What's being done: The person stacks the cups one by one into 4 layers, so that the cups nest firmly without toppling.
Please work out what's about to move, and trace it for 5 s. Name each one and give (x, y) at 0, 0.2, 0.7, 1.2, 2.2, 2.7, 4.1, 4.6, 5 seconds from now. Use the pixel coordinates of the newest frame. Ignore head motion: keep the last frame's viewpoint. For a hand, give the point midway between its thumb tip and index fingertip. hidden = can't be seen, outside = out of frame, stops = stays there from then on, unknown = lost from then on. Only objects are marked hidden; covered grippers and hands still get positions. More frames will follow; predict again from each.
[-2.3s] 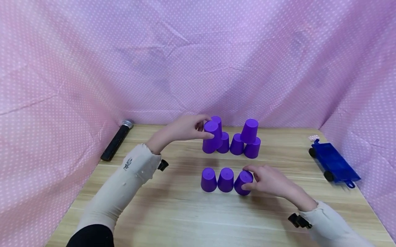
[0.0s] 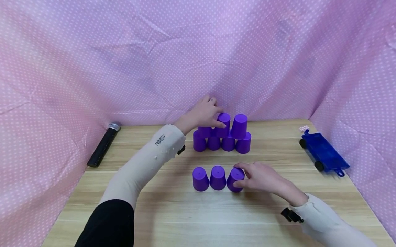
purple plastic cup: (235, 180) (235, 180) (235, 180) (235, 180) (239, 175) (241, 155) (235, 106) (231, 106) (230, 106)
left hand: (224, 119) (223, 119) (222, 119) (220, 115) (197, 174) (197, 177) stops
right hand: (234, 179) (233, 179) (233, 179) (234, 180) (237, 174) (238, 154) (232, 99) stops

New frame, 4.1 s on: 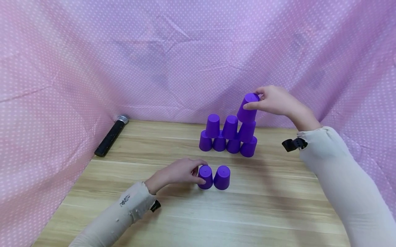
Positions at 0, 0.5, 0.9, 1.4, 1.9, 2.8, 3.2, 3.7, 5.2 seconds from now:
purple plastic cup: (205, 177) (205, 177) (205, 177) (205, 177) (205, 177) (205, 177) (205, 177) (205, 177) (211, 116)
left hand: (205, 177) (205, 177) (205, 177) (205, 177) (205, 177) (204, 177) (204, 177) (205, 177) (208, 116)
right hand: (247, 102) (243, 103) (243, 103) (242, 103) (242, 104) (242, 105) (242, 103) (254, 96) (219, 176)

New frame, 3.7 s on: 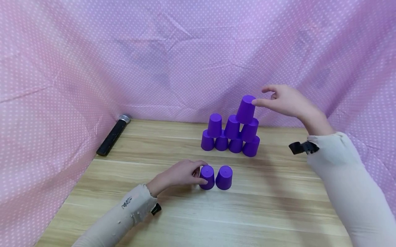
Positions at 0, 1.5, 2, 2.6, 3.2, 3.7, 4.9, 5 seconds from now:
purple plastic cup: (207, 177) (213, 116) (221, 108) (225, 108) stops
left hand: (207, 177) (210, 115) (221, 107) (225, 106) (224, 106) (227, 106) (198, 130) (198, 137)
right hand: (257, 96) (221, 177) stops

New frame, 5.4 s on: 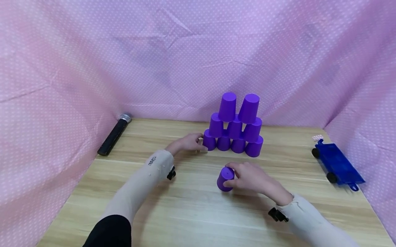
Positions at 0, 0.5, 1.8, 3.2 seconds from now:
purple plastic cup: (226, 179) (227, 179) (248, 87) (242, 85)
right hand: (224, 180) (225, 179) (246, 77) (240, 78)

